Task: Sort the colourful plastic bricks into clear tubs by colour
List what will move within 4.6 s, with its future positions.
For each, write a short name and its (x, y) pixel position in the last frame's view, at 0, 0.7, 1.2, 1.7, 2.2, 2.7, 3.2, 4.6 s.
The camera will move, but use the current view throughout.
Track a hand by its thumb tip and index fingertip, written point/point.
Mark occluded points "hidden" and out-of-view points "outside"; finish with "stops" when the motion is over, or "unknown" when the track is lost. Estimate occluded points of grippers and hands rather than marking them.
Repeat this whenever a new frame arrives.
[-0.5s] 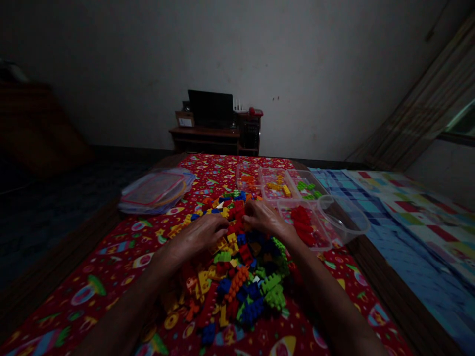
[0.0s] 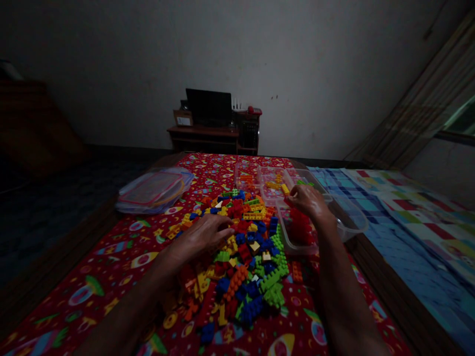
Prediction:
small yellow brick: hidden (225, 214) (225, 209) (285, 190) hidden hidden hidden hidden
short yellow brick: hidden hidden hidden hidden hidden (243, 210) (240, 209) (278, 191)
left hand: (233, 229)/(234, 230) (226, 219)/(232, 215) (230, 212)/(229, 209) (218, 216)/(220, 215) (220, 221)/(228, 208) (221, 219)/(227, 210) (223, 216)/(226, 219) (221, 220)/(225, 216)
right hand: (290, 197)/(291, 198) (242, 223)/(238, 222) (235, 222)/(226, 213) (286, 198)/(281, 195) (266, 208)/(259, 205) (256, 220)/(249, 210) (248, 208)/(247, 216) (231, 232)/(223, 227)

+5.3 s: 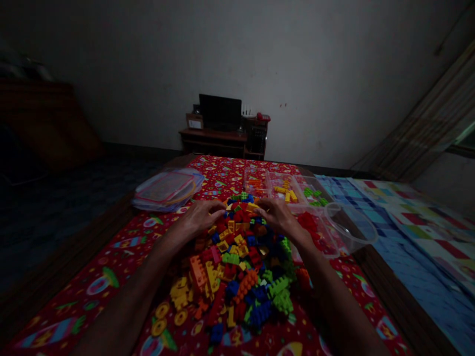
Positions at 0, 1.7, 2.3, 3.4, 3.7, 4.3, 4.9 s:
long yellow brick: (253, 207) (281, 190) stops
long orange brick: hidden hidden hidden (253, 210) (254, 210) (245, 201) hidden
left hand: (224, 210)/(228, 211) (220, 210)/(224, 211) (219, 208)/(224, 208) (246, 215)/(253, 207) (250, 217)/(246, 218) (247, 203)/(242, 204) (245, 208)/(239, 209)
right hand: (254, 208)/(256, 212) (265, 170)/(263, 173) (260, 206)/(262, 211) (264, 213)/(258, 210) (267, 206)/(268, 217) (260, 212)/(253, 214) (257, 219)/(255, 222)

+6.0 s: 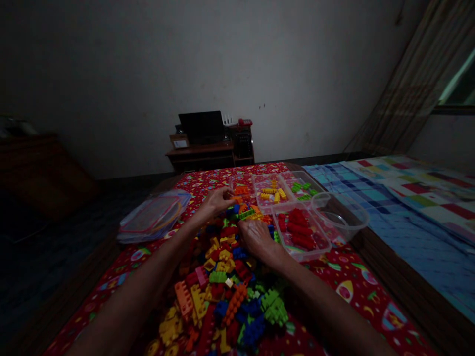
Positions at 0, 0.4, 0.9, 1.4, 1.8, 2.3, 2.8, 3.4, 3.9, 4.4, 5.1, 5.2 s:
blue brick: hidden hidden (237, 208) (237, 208) (234, 208) (235, 215) (323, 188) hidden hidden (321, 222) stops
narrow blue brick: hidden hidden hidden hidden hidden hidden hidden (222, 222) (244, 203) (323, 225) stops
left hand: (236, 200)/(234, 196) (238, 198)/(235, 200) (233, 219)/(232, 219) (234, 208)/(233, 210) (231, 209)/(225, 217) (228, 217)/(227, 224) (221, 227)/(228, 221) (227, 225)/(224, 221) (229, 223)/(229, 222) (235, 246)/(241, 244) (237, 256)/(239, 252) (239, 258)/(241, 252)
right hand: (245, 232)/(241, 230) (244, 233)/(239, 228) (243, 234)/(240, 229) (243, 234)/(239, 230) (246, 231)/(243, 228) (241, 222)/(237, 214) (322, 195)/(325, 192) (281, 196)/(277, 196) (265, 206)/(260, 205) unknown

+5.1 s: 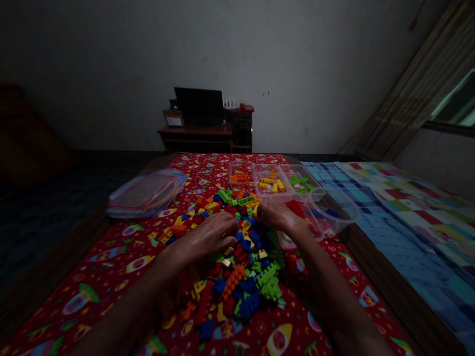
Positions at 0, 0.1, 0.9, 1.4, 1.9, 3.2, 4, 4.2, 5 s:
long blue brick: hidden hidden (271, 203) (339, 199) (340, 216) stops
green brick: hidden hidden hidden hidden hidden (225, 196) (225, 196) (224, 197) (235, 201)
left hand: (235, 239)/(237, 235) (237, 240)/(239, 235) (232, 230)/(239, 227) (232, 231)/(237, 225) (245, 249)/(248, 242) (199, 219)/(201, 208) (219, 196)/(225, 191) (218, 197)/(224, 193) (229, 201)/(226, 203)
right hand: (261, 218)/(261, 218) (260, 218)/(260, 217) (273, 195)/(272, 196) (344, 183)/(344, 183) (263, 211)/(262, 216) (320, 186)/(320, 187) (256, 208)/(255, 213) (257, 208)/(255, 212) (245, 208)/(243, 207)

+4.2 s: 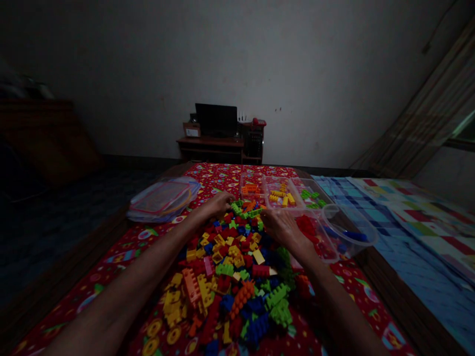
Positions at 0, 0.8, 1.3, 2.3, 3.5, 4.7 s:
green brick: (235, 208) (248, 213) (307, 190) (310, 198) (310, 198) hidden
long thin green brick: (254, 213) (254, 213) (254, 213) (249, 214) (314, 204) hidden
narrow green brick: hidden hidden (235, 204) (235, 204) (231, 204) (294, 189)
left hand: (230, 207)/(235, 203) (242, 212)/(238, 213) (220, 211)/(219, 212) (231, 239)/(237, 239) (229, 201)/(230, 202) (225, 224)/(229, 223)
right hand: (269, 221)/(266, 225) (256, 221)/(254, 219) (307, 195)/(308, 193) (256, 211)/(253, 212) (248, 229)/(246, 232) (297, 190)/(298, 193)

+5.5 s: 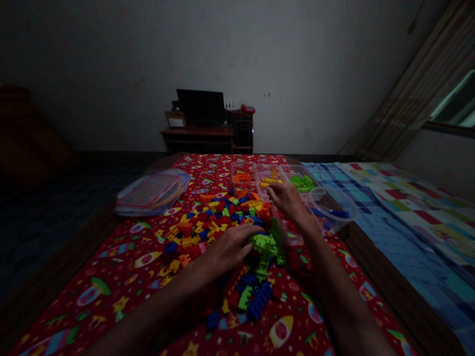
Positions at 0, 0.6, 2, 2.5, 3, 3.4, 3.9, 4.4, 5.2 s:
wide green brick: (263, 242) (239, 208) (292, 177) (300, 182) stops
long green brick: hidden (264, 267) (264, 267) (261, 259) (236, 214) (256, 193) (293, 180) (297, 182) (297, 182)
left hand: (250, 246)/(262, 232) (235, 214)/(237, 201) (260, 259)/(270, 249) (258, 251)/(263, 252) (238, 214)/(235, 206) (229, 205)/(229, 196) (225, 205)/(229, 196) (189, 217)/(193, 202) (223, 260)/(211, 220)
right hand: (267, 189)/(266, 198) (248, 215)/(243, 209) (292, 175)/(298, 174) (273, 189)/(271, 189) (246, 222)/(245, 221) (264, 201)/(265, 205) (292, 175)/(291, 182) (238, 226)/(234, 217) (242, 223)/(239, 224)

